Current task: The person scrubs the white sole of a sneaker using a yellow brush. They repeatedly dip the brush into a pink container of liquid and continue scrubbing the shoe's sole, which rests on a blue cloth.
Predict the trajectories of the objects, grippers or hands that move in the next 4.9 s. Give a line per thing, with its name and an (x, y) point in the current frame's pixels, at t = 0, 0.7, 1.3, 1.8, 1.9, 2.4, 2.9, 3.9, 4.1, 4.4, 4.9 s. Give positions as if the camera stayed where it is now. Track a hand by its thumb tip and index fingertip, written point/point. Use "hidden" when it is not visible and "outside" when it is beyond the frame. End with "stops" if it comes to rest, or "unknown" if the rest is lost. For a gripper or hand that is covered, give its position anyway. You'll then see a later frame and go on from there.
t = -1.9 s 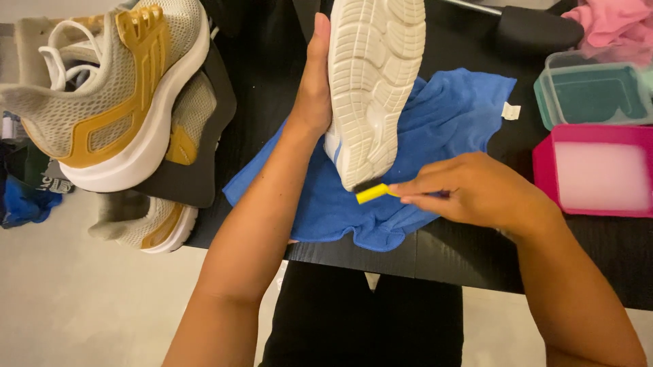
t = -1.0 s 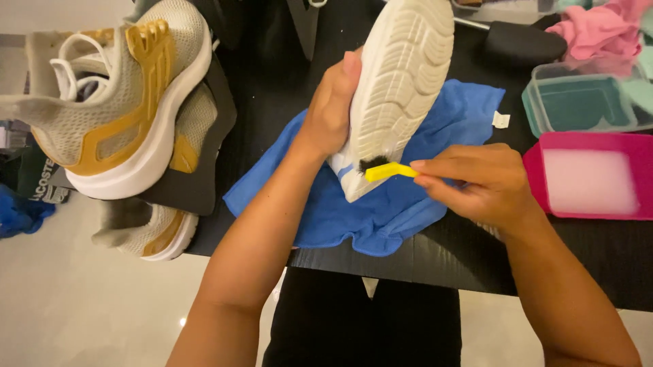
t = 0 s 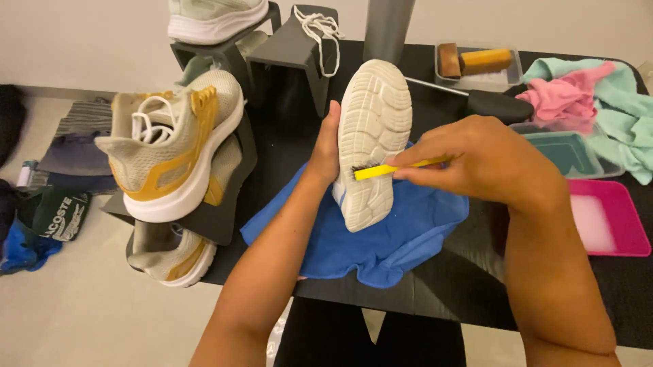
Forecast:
yellow brush: (400, 166) (432, 100) (429, 104) (429, 105) (420, 120) (425, 138) (432, 121) (425, 142) (435, 115) (427, 148) (444, 119)
left hand: (335, 102)/(381, 107) (341, 105)/(357, 143) (349, 104)/(385, 118) (346, 103)/(384, 122) (345, 104)/(368, 135) (345, 102)/(380, 123) (345, 104)/(377, 127) (346, 105)/(350, 140) (351, 106)/(369, 138) (348, 104)/(358, 140) (345, 104)/(352, 142)
right hand: (403, 179)/(388, 166) (434, 104)/(428, 82) (434, 117)/(431, 94) (435, 118)/(429, 95) (423, 136)/(413, 113) (426, 151)/(414, 133) (437, 136)/(422, 114) (428, 154)/(415, 139) (438, 127)/(428, 102) (429, 162)/(415, 144) (446, 130)/(436, 112)

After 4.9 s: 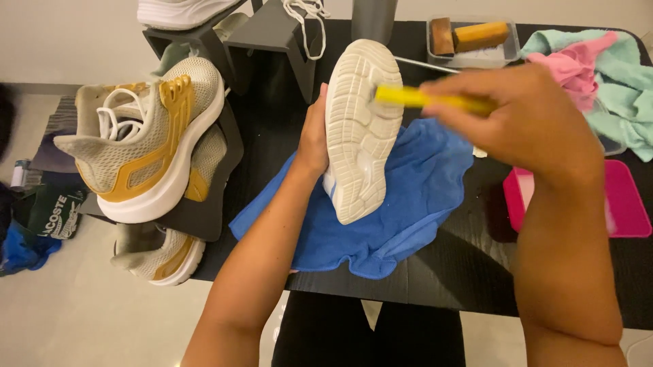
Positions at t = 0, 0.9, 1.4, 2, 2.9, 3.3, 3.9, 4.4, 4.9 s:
yellow brush: (431, 100) (438, 95) (429, 109) (417, 95) (407, 174) (405, 172) (393, 186) (402, 171) (380, 198)
left hand: (326, 88)/(336, 128) (332, 94)/(339, 134) (326, 89)/(348, 122) (320, 82)/(349, 111) (323, 95)/(343, 134) (325, 87)/(327, 129) (314, 83)/(343, 99) (316, 88)/(365, 87) (332, 83)/(359, 126)
right hand: (433, 112)/(423, 93) (450, 109)/(432, 85) (439, 123)/(426, 111) (429, 112)/(420, 99) (411, 175)/(408, 170) (410, 178)/(406, 167) (399, 193)/(395, 191) (406, 181)/(398, 170) (385, 208)/(375, 201)

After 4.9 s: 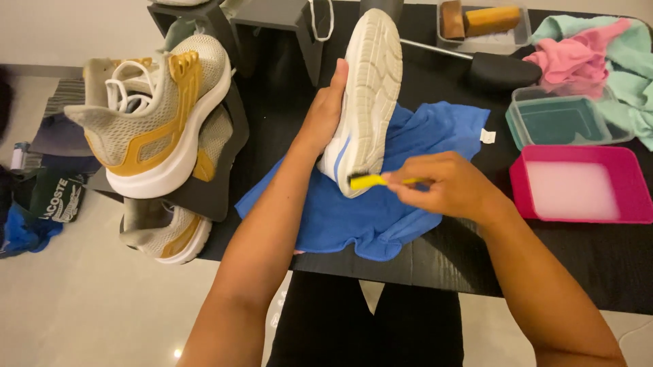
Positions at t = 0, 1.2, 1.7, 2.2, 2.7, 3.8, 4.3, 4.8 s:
white sneaker with blue stripe: (365, 104) (333, 83) (332, 86) (362, 104) (372, 112) (372, 112) (352, 91) (373, 111)
yellow brush: (389, 179) (394, 177) (412, 160) (426, 139) (441, 125) (437, 133) (410, 179) (409, 143)
left hand: (345, 59)/(369, 107) (324, 48)/(371, 50) (303, 102)/(338, 98) (304, 113)/(338, 109) (304, 123)/(337, 119) (308, 124)/(340, 122) (341, 44)/(383, 60) (346, 55)/(389, 73)
right hand: (393, 190)/(383, 182) (397, 181)/(389, 179) (415, 165)/(410, 164) (428, 147)/(427, 143) (440, 133)/(445, 120) (441, 144)/(440, 132) (418, 190)/(406, 180) (410, 154)/(408, 139)

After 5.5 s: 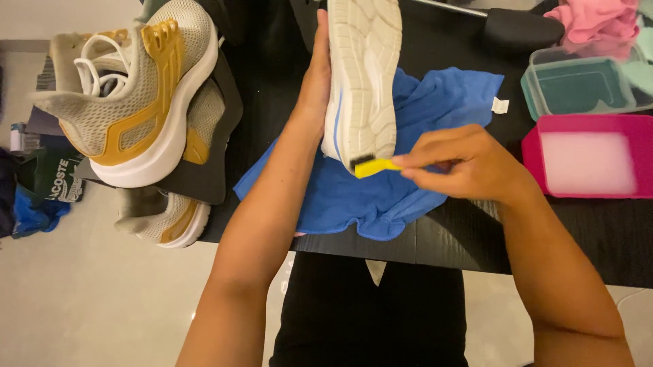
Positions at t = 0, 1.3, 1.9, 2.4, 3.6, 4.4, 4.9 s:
white sneaker with blue stripe: (362, 73) (360, 70) (353, 69) (354, 65) (335, 59) (362, 81) (363, 78)
yellow brush: (397, 164) (398, 164) (409, 135) (395, 165) (413, 137) (423, 117) (423, 118)
left hand: (323, 18)/(365, 20) (323, 8)/(368, 36) (308, 13)/(348, 8) (308, 14)/(357, 20) (282, 14)/(334, 1) (307, 12)/(361, 7) (324, 13)/(377, 13)
right hand: (405, 178)/(390, 160) (404, 170)/(394, 160) (415, 142)/(409, 130) (402, 171)/(391, 160) (419, 145)/(413, 134) (427, 128)/(422, 112) (427, 133)/(421, 119)

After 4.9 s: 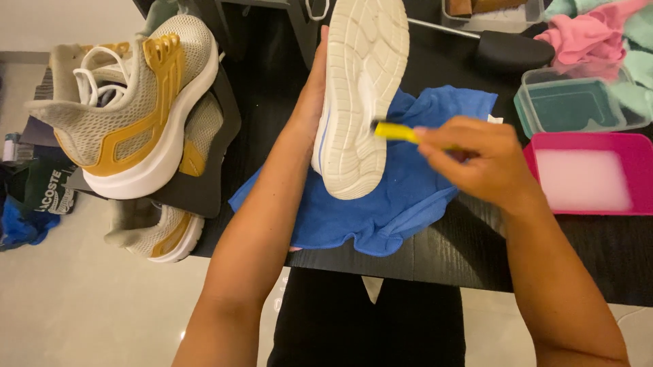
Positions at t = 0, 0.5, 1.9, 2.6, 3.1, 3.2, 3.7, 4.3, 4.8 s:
white sneaker with blue stripe: (359, 96) (370, 101) (369, 103) (371, 102) (370, 103) (371, 103) (373, 104) (373, 105) (379, 114)
yellow brush: (418, 136) (432, 123) (439, 121) (412, 158) (412, 152) (429, 130) (438, 121) (421, 141) (439, 128)
left hand: (322, 35)/(374, 36) (339, 38)/(388, 44) (331, 48)/(377, 51) (335, 49)/(381, 63) (334, 50)/(376, 64) (334, 50)/(366, 83) (337, 51)/(379, 73) (340, 49)/(383, 71) (349, 65)/(380, 100)
right hand: (422, 150)/(417, 136) (434, 138)/(430, 118) (446, 134)/(442, 118) (423, 166)/(411, 156) (423, 161)/(412, 150) (435, 141)/(432, 127) (442, 134)/(441, 121) (429, 150)/(423, 137) (438, 135)/(442, 129)

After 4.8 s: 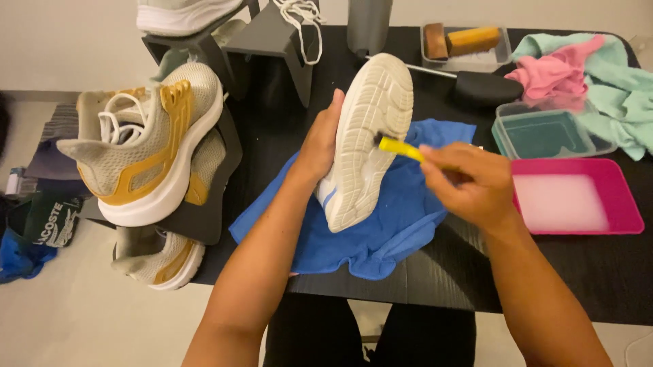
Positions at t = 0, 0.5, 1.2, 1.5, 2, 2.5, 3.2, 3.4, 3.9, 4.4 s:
white sneaker with blue stripe: (366, 143) (369, 152) (368, 160) (374, 165) (379, 183) (373, 202) (375, 93) (375, 93) (357, 73) (366, 58)
yellow brush: (419, 154) (444, 134) (450, 125) (459, 111) (470, 162) (458, 173) (489, 50) (478, 6) (445, 22) (438, 15)
left hand: (338, 101)/(367, 130) (343, 109)/(361, 142) (345, 106)/(349, 153) (353, 108)/(374, 142) (357, 145)/(376, 160) (344, 185)/(372, 171) (333, 30)/(375, 55) (333, 40)/(374, 51) (322, 22)/(350, 63) outside/(351, 48)
right hand: (418, 161)/(422, 155) (444, 142)/(451, 139) (455, 142)/(457, 118) (469, 128)/(464, 116) (482, 178)/(469, 156) (467, 185)/(459, 169) (499, 67)/(492, 41) (478, 35)/(483, 0) (462, 48)/(457, 5) (449, 37)/outside

